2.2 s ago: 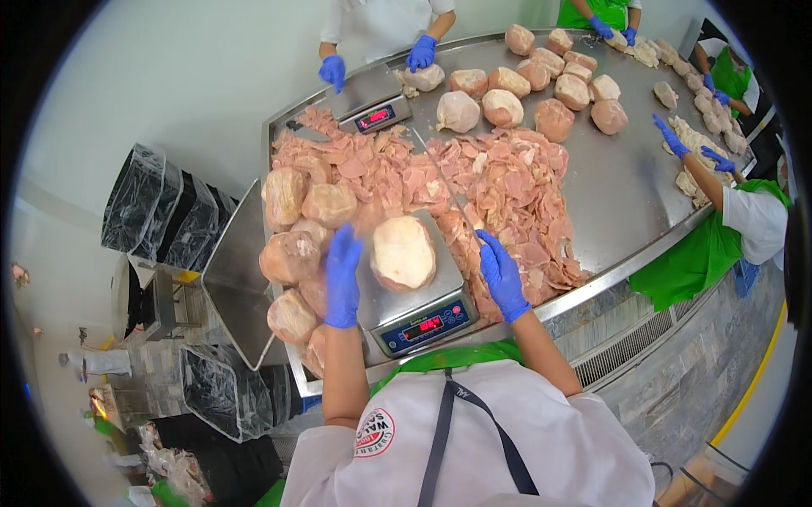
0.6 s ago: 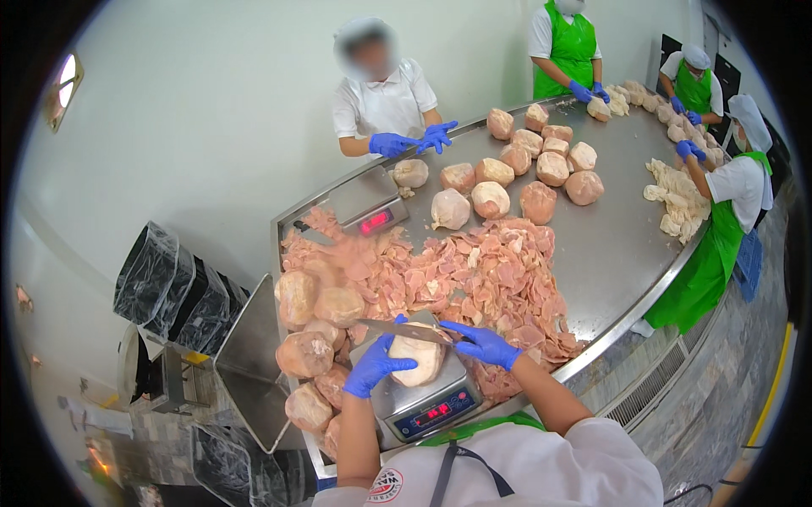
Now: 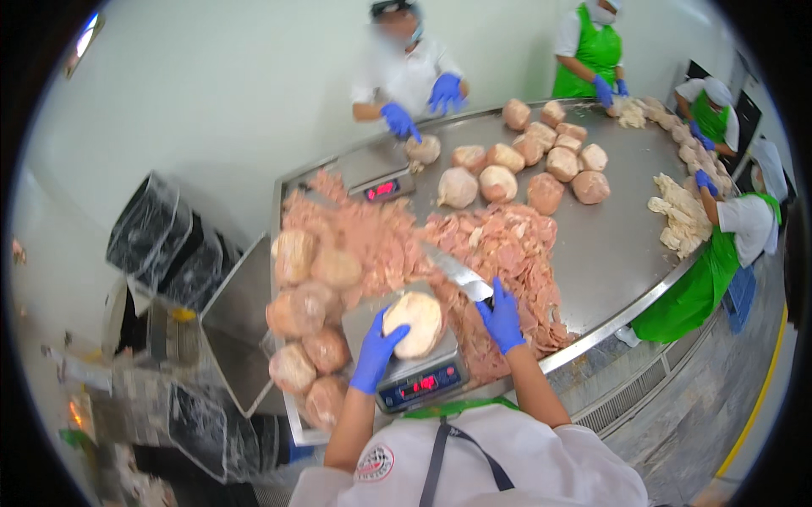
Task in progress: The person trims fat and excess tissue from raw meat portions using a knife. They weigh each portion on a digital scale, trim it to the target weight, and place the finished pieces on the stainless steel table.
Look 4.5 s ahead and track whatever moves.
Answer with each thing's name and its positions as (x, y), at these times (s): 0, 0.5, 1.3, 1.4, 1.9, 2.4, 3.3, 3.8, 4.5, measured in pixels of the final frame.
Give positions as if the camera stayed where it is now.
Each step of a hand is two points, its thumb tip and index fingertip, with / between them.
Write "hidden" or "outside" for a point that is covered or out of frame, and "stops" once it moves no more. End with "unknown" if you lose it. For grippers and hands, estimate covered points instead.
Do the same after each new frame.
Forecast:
round pink meat portion: (544, 193) (544, 193) (544, 193) (544, 193) (544, 193) (542, 202) (576, 269) (575, 309) (415, 327)
oval pink meat portion: (590, 186) (590, 186) (590, 186) (590, 186) (590, 186) (590, 186) (589, 245) (595, 262) (595, 262)
left hand: (410, 328)/(396, 306) (373, 347)/(395, 332) (216, 357)/(214, 331) (231, 348)/(229, 324) (380, 327)/(364, 310) (440, 289)/(427, 274) (567, 282)/(557, 286) (573, 321)/(549, 306) (398, 338)/(390, 322)
right hand: (480, 302)/(497, 281) (411, 343)/(416, 303) (427, 357)/(434, 337) (448, 354)/(457, 334) (555, 244)/(566, 239) (529, 191)/(532, 185) (578, 232)/(582, 232) (592, 287)/(592, 279) (550, 267)/(564, 265)

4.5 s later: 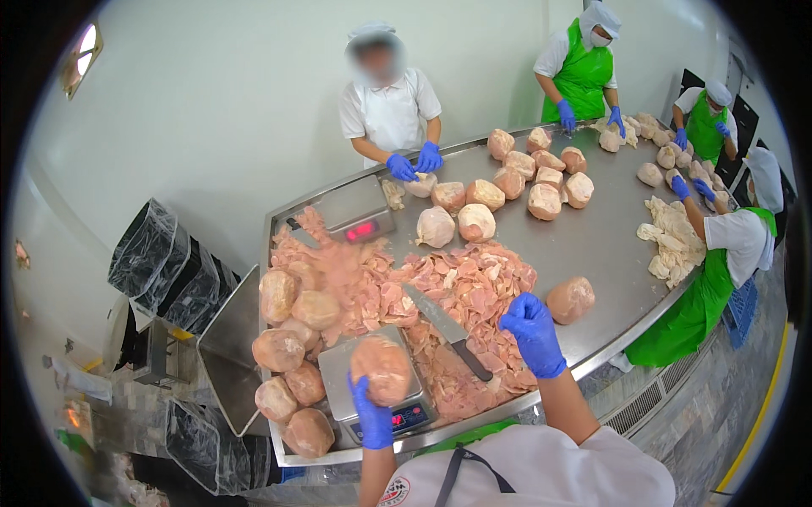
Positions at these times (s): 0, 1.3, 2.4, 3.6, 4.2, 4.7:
round pink meat portion: (381, 370) (349, 377) stops
left hand: (364, 381)/(360, 364) (342, 399)/(330, 387) (330, 408)/(320, 396) (330, 400)/(316, 389) (321, 372)/(318, 363) (312, 399)/(307, 390)
right hand: (502, 322)/(518, 319) (477, 312)/(483, 314) (471, 323)/(472, 325) (465, 332)/(452, 331) (424, 369)/(423, 353) (452, 350)/(449, 338)

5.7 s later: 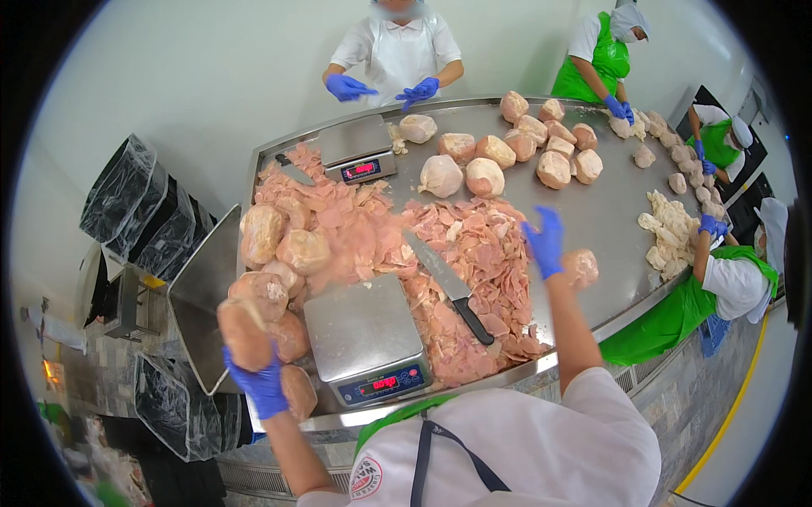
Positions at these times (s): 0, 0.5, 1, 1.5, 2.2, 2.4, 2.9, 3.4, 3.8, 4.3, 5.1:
black-handled knife: (453, 286) (453, 286) (453, 286) (453, 286) (443, 285) (442, 281) (459, 278) (444, 268) (383, 285) (404, 268) (401, 265)
oval pink meat portion: (579, 269) (543, 290) (537, 313) (425, 329) (366, 338) (363, 331) (353, 322) (353, 322) (353, 321) (356, 325) (368, 321)
left hand: (226, 345)/(238, 327) (279, 296)/(283, 280) (437, 340)/(447, 330) (401, 330)/(394, 310) (362, 335)/(335, 317) (356, 327)/(330, 312) (325, 336)/(308, 320) (317, 343)/(305, 328) (325, 320)/(323, 313) (305, 317)/(298, 304) (366, 352)/(350, 324)
right hand: (524, 225)/(536, 208) (550, 259)/(549, 265) (556, 308)/(545, 291) (439, 325)/(434, 297) (460, 325)/(465, 289) (462, 325)/(464, 290) (462, 313)/(476, 282) (449, 302)/(460, 271) (389, 316)/(388, 297) (405, 298)/(407, 280) (400, 289)/(397, 278)

